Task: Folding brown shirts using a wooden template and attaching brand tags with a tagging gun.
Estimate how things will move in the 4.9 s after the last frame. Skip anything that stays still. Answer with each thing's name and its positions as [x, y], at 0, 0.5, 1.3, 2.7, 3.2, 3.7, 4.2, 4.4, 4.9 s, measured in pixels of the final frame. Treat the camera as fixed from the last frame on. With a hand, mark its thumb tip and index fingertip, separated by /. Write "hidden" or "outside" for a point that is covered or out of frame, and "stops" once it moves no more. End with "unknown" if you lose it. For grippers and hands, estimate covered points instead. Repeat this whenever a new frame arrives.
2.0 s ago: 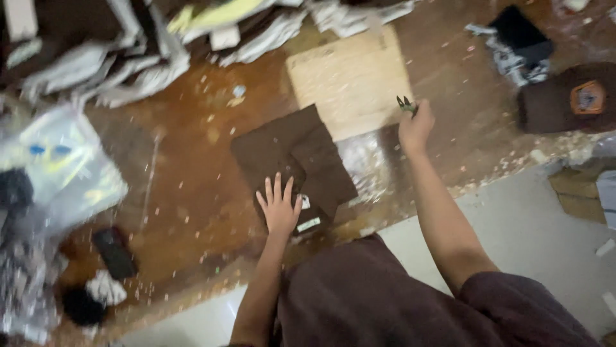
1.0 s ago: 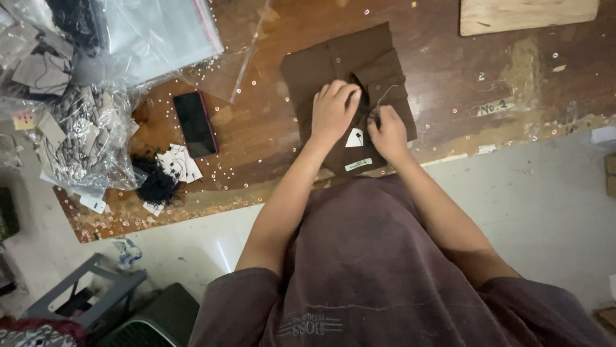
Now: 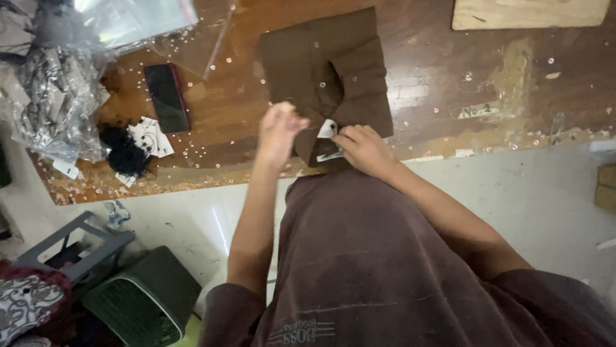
folded brown shirt with white tag: [326, 83] [326, 83] [326, 82] [333, 73] [344, 76] [359, 72] [368, 72] [369, 71] [365, 74]
green thread snips: [338, 143] [373, 133] [398, 129] [395, 106] [382, 105] [308, 136] [328, 107] [329, 105] [323, 109]
left hand: [288, 109]/[291, 109] [190, 153]/[170, 136] [362, 169]/[373, 134] [316, 107]/[314, 98] [315, 146]/[316, 135] [279, 148]/[273, 142] [303, 164]/[312, 150] [296, 168]/[306, 159] [273, 138]/[268, 126]
right hand: [344, 148]/[337, 139] [372, 135]/[367, 129] [383, 134]/[389, 129] [385, 114]/[382, 110] [372, 108]/[367, 104] [298, 139]/[301, 129] [316, 113]/[323, 112] [317, 114]/[323, 114] [312, 111]/[310, 101]

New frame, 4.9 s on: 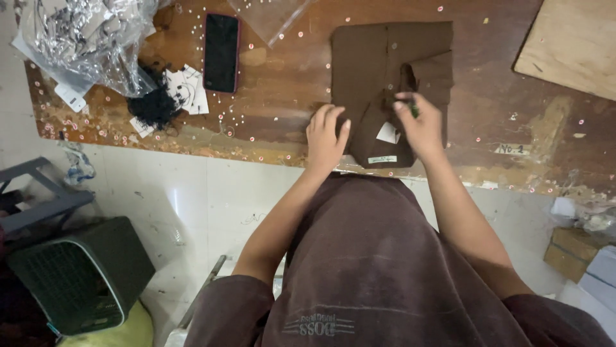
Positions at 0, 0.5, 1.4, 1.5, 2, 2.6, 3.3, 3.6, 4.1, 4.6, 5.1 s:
folded brown shirt with white tag: [392, 93] [396, 91] [438, 125] [441, 125] [439, 124] [427, 123] [436, 125] [436, 125] [442, 127] [443, 123] [446, 122]
green thread snips: [411, 105] [433, 90] hidden hidden hidden [425, 173] [432, 179] [433, 180] [450, 185] hidden hidden
left hand: [347, 122]/[344, 109] [387, 163]/[398, 137] [395, 158]/[408, 151] [392, 159]/[410, 151] [378, 155]/[405, 147] [383, 154]/[400, 153] [406, 144]/[414, 148] [394, 186]/[407, 172] [419, 137]/[420, 138] [423, 141]/[416, 138] [408, 143]/[416, 142]
right hand: [399, 104]/[399, 94] [430, 96]/[434, 89] [415, 156]/[425, 141] [414, 160]/[422, 147] [416, 170]/[427, 163] [422, 169]/[426, 167] [430, 172]/[429, 172] [431, 171]/[430, 172] [452, 172]/[446, 173] [429, 164]/[434, 153] [431, 159]/[435, 160]

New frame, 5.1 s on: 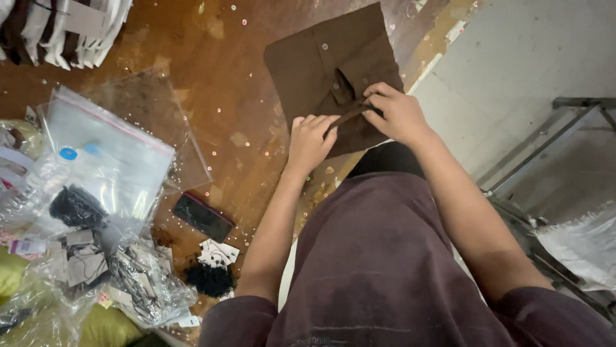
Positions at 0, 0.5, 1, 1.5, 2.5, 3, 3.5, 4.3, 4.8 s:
green thread snips: hidden hidden [373, 104] [393, 98] [361, 125] [363, 126] [367, 127] [361, 123] [362, 118]
left hand: [336, 129]/[340, 119] [345, 124]/[347, 111] [345, 118]/[355, 102] [341, 113]/[351, 105] [340, 113]/[350, 104] [341, 113]/[350, 105] [339, 113]/[347, 103] stops
right hand: [365, 113]/[370, 108] [364, 110]/[366, 104] [365, 108]/[362, 100] [389, 103]/[383, 92] [356, 127]/[361, 118] [356, 128]/[360, 122] [356, 128]/[363, 115] [350, 124]/[354, 116] [341, 128]/[359, 101]

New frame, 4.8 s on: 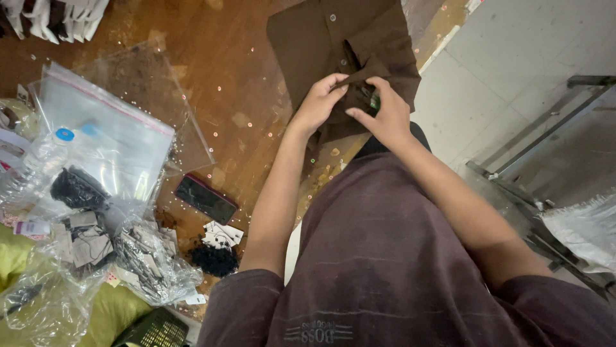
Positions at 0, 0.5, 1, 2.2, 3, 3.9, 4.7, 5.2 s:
folded brown shirt with white tag: [344, 60] [343, 61] [343, 60] [341, 60] [340, 60] [346, 66] [344, 80] [348, 70]
green thread snips: [372, 98] [365, 95] [353, 106] [395, 86] [378, 92] hidden [416, 119] [426, 66]
left hand: [346, 90]/[356, 79] [335, 98]/[340, 87] [331, 99]/[333, 79] [319, 96]/[329, 79] [323, 97]/[324, 81] [346, 153]/[346, 130] [357, 164]/[356, 159] [345, 136]/[335, 128]
right hand: [349, 109]/[369, 80] [353, 98]/[360, 83] [344, 112]/[350, 99] [387, 84]/[386, 74] [367, 94]/[367, 84] [380, 122]/[387, 93] [407, 137]/[405, 126] [415, 80]/[417, 67]

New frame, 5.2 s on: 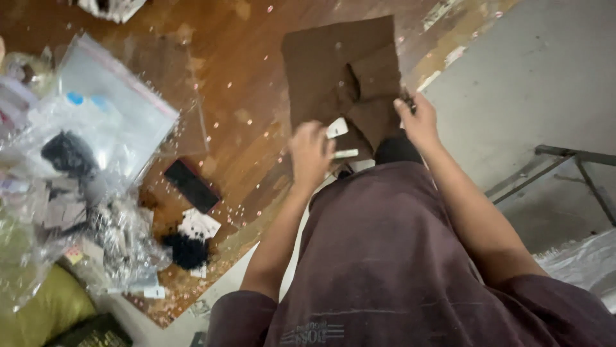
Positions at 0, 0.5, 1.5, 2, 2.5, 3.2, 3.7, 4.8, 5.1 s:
folded brown shirt with white tag: [344, 87] [350, 69] outside outside outside outside hidden hidden hidden
green thread snips: [410, 102] [414, 32] outside stops
left hand: [332, 141]/[325, 133] [336, 107]/[322, 83] [344, 26]/[309, 49] outside/[104, 6] outside [426, 123]/[432, 106] [591, 190]/[595, 188] outside outside
right hand: [397, 104]/[400, 96] [420, 28]/[422, 1] outside outside outside [422, 122]/[421, 112] [608, 263]/[610, 259] outside outside

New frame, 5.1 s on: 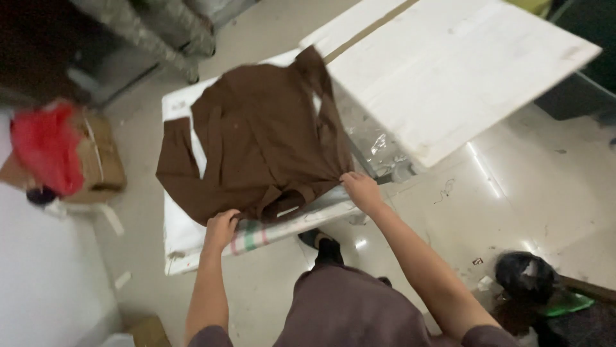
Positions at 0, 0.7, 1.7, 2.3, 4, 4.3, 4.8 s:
long-sleeved brown shirt: [265, 140] outside outside outside outside stops
left hand: [235, 220]/[238, 215] [594, 312]/[599, 306] outside outside outside outside outside
right hand: [345, 183]/[343, 181] outside outside outside unknown

